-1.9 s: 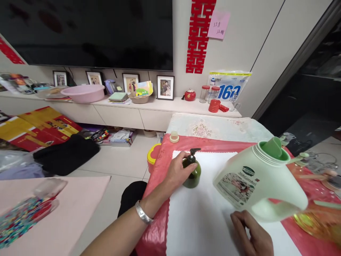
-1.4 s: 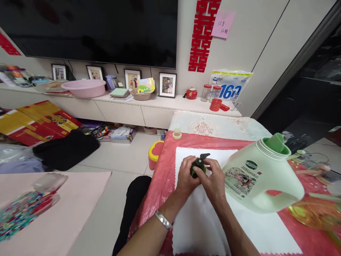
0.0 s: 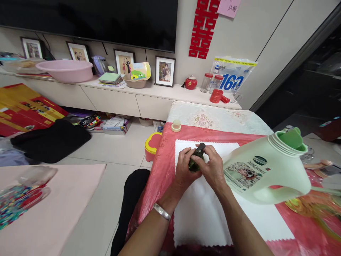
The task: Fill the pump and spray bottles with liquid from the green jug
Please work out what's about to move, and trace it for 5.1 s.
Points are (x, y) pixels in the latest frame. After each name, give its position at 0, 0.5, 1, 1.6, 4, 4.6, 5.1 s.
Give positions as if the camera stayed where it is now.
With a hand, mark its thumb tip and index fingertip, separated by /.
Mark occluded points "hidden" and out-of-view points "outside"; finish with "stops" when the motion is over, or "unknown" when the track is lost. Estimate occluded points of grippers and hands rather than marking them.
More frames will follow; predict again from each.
round dark green bottle: (195, 163) (197, 160) (195, 158) (192, 153) stops
dark pump head with tube: (200, 151) (263, 158) (205, 195) stops
left hand: (203, 166)/(195, 150) (203, 170)/(193, 148) (203, 168)/(191, 146) (198, 163)/(185, 143) stops
right hand: (194, 154)/(196, 149) (259, 164)/(266, 149) (208, 198)/(200, 187) (274, 190)/(281, 183) (273, 157)/(268, 153) (274, 158)/(265, 153) (271, 152)/(267, 144)

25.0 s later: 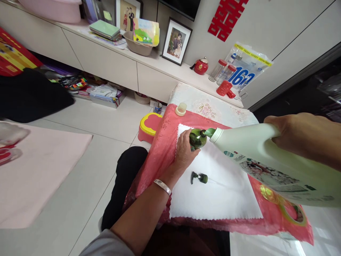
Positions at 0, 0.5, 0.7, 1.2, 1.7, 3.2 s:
right hand: (280, 141)/(264, 133) (280, 142)/(265, 135) (280, 145)/(265, 135) (282, 143)/(264, 135) (283, 144)/(264, 135) (274, 146)/(263, 139)

